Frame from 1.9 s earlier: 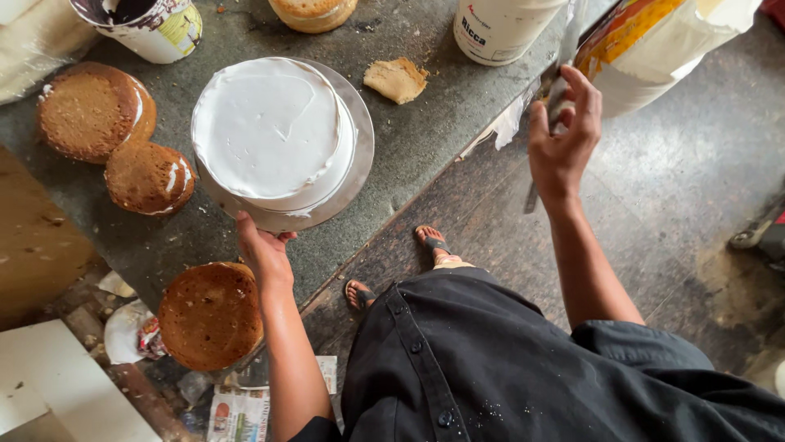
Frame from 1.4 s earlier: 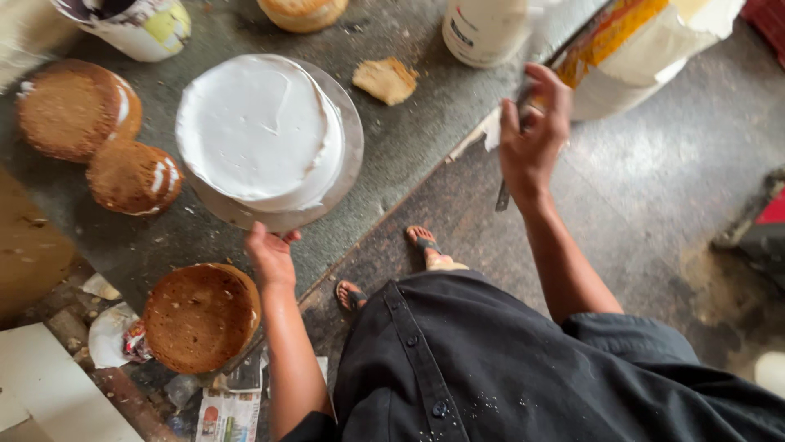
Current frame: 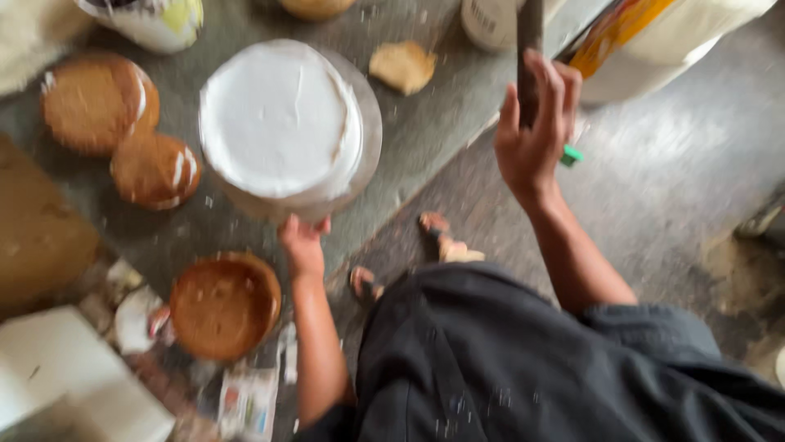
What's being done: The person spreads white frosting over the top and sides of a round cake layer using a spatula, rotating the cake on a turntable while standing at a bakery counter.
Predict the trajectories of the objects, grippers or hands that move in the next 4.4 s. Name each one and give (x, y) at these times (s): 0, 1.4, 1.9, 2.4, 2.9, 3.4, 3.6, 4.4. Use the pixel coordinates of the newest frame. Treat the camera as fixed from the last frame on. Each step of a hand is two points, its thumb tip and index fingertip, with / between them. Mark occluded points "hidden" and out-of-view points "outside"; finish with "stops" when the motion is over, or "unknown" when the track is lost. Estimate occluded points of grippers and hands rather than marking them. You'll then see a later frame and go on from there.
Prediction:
metal icing spatula with dark handle: (530, 37) (497, 56) (482, 65) (447, 79) (436, 74) (437, 81) (438, 85) (412, 101)
left hand: (288, 218)/(297, 196) (289, 211)/(302, 192) (290, 211)/(301, 193) (284, 211)/(299, 194) (286, 210)/(295, 197) (289, 206)/(295, 195) (292, 208)/(304, 197) (203, 180)/(220, 163)
right hand: (508, 89)/(527, 62) (497, 110)/(506, 85) (486, 113)/(492, 87) (481, 128)/(473, 99) (481, 128)/(473, 100) (478, 130)/(472, 102) (478, 131)/(471, 103) (464, 149)/(455, 122)

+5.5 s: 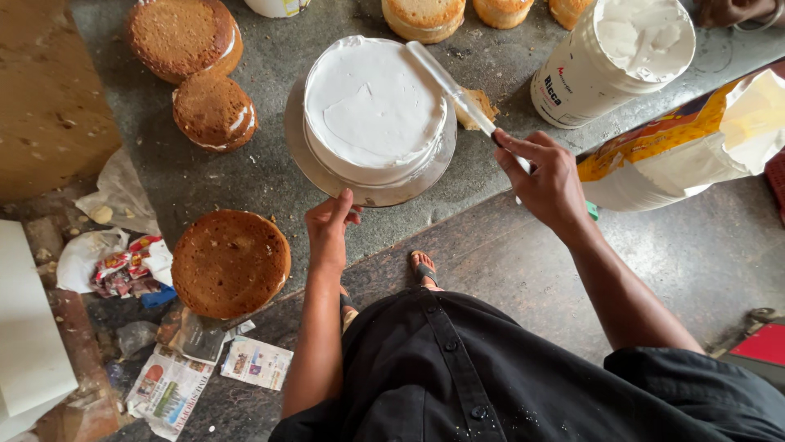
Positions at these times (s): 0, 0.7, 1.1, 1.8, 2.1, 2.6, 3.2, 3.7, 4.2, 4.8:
metal cake turntable with green base: (370, 125) (375, 120) (374, 130) (378, 124) (374, 126) (382, 131) stops
metal icing spatula with dark handle: (471, 110) (472, 107) (470, 84) (433, 141) (483, 96) (471, 111) (439, 148) (490, 110) (455, 149) (448, 145)
left hand: (346, 194)/(359, 203) (407, 211)/(411, 210) (325, 184)/(338, 192) (348, 189)/(350, 197) (338, 188)/(340, 189) (312, 173)/(334, 181) (392, 214)/(401, 213) (287, 95)/(311, 113) (452, 228)/(461, 221) (354, 195)/(364, 198)
right hand: (496, 157)/(494, 135) (499, 154)/(495, 135) (495, 131)/(489, 110) (475, 177)/(467, 163) (508, 145)/(502, 123) (497, 152)/(490, 135) (491, 183)/(483, 169) (523, 164)/(512, 142) (491, 198)/(485, 175) (486, 196)/(480, 170)

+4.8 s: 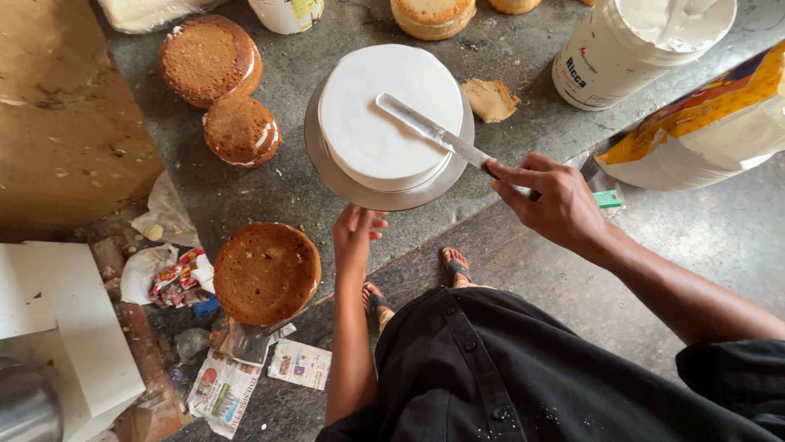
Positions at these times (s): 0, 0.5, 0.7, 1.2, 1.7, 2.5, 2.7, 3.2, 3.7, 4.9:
metal icing spatula with dark handle: (454, 144) (433, 177) (500, 121) (667, 55) (707, 103) (495, 130) (482, 129) (502, 115) (513, 126) (511, 132)
left hand: (368, 201)/(379, 202) (314, 186)/(335, 188) (367, 198)/(376, 203) (403, 193)/(406, 183) (407, 193)/(412, 181) (387, 202)/(398, 208) (391, 202)/(398, 209) (396, 198)/(403, 207) (390, 197)/(396, 207) (389, 198)/(393, 208)
right hand: (498, 190)/(488, 165) (487, 214)/(476, 194) (551, 168)/(541, 161) (667, 100)/(675, 72) (711, 171)/(719, 142) (514, 184)/(516, 153) (502, 176)/(498, 136) (498, 146)/(517, 117) (506, 148)/(522, 124) (541, 115)/(537, 103)

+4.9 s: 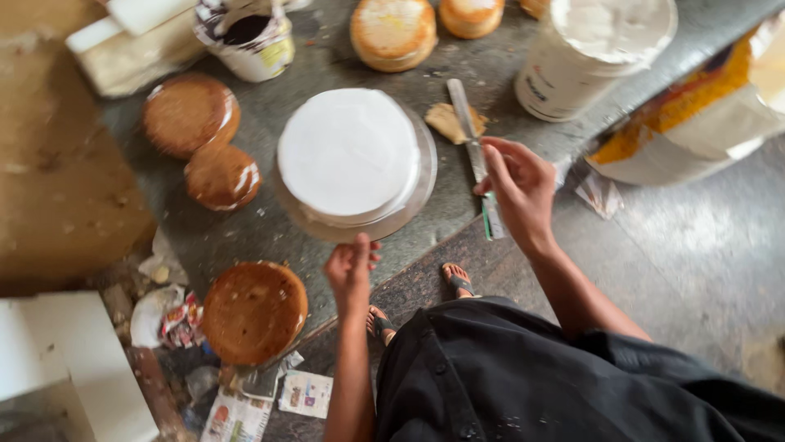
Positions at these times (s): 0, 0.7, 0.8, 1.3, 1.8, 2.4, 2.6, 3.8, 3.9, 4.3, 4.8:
white frosted round cake: (348, 155) (358, 153) (359, 151) (365, 150) (368, 175) stops
metal cake turntable with green base: (355, 168) (363, 165) (366, 163) (373, 162) (376, 185) stops
left hand: (362, 238)/(370, 246) (373, 233)/(383, 236) (375, 231)/(384, 233) (370, 230)/(381, 230) (341, 277)/(333, 256) (304, 310)/(266, 314) (293, 322)/(256, 325) (316, 336)/(268, 338) (317, 335)/(268, 337) (295, 388)/(290, 353) outside/(220, 441)
right hand: (491, 149)/(487, 138) (446, 166)/(449, 143) (438, 170)/(441, 147) (461, 178)/(467, 159) (493, 165)/(503, 139) (509, 89)/(513, 63) (468, 52)/(467, 24) (398, 142)/(392, 122) (384, 191)/(376, 173) (297, 342)/(297, 290) (209, 368)/(213, 346)

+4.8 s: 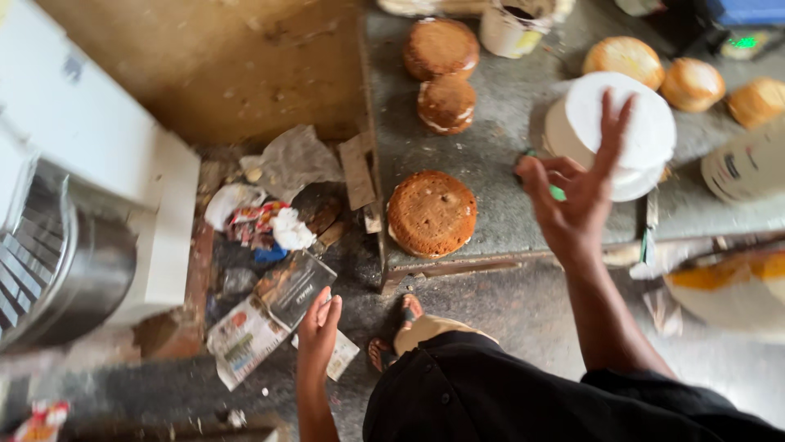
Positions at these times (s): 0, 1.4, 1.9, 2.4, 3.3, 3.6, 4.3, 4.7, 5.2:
long serrated knife with wooden handle: hidden hidden hidden hidden hidden hidden hidden (272, 156) (435, 402)
left hand: (335, 300)/(329, 289) (337, 51)/(345, 58) outside outside outside (369, 8)/(363, 6) (211, 63)/(212, 64) (256, 155)/(276, 155) (399, 437)/(435, 422)
right hand: (529, 161)/(631, 115) (377, 115)/(420, 60) (333, 104)/(358, 103) (348, 145)/(394, 151) (333, 127)/(378, 130) (340, 90)/(347, 107) (378, 301)/(400, 297) (400, 410)/(393, 397) (503, 429)/(486, 389)

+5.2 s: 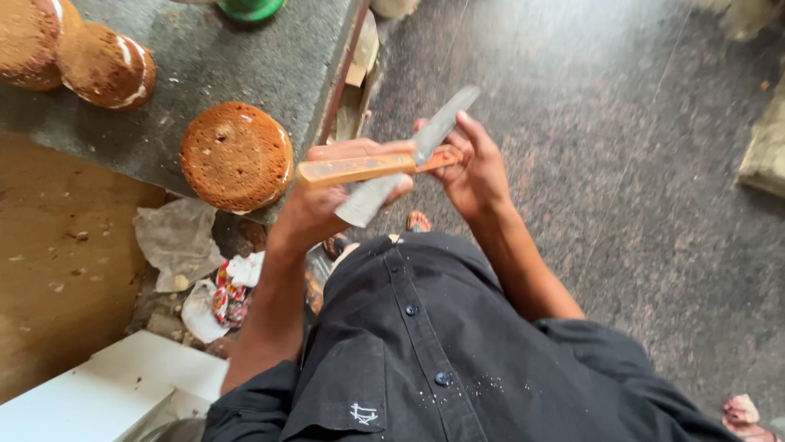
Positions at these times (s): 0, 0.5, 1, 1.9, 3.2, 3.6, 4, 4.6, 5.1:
long serrated knife with wooden handle: (411, 157) outside outside outside outside outside outside outside outside
left hand: (408, 191)/(409, 154) (361, 63)/outside outside outside (368, 24)/(363, 44) (359, 31)/(369, 56) (353, 18)/(356, 44) (344, 9)/(324, 6) (337, 14)/(320, 8)
right hand: (465, 110)/(435, 113) outside outside outside outside outside outside outside outside

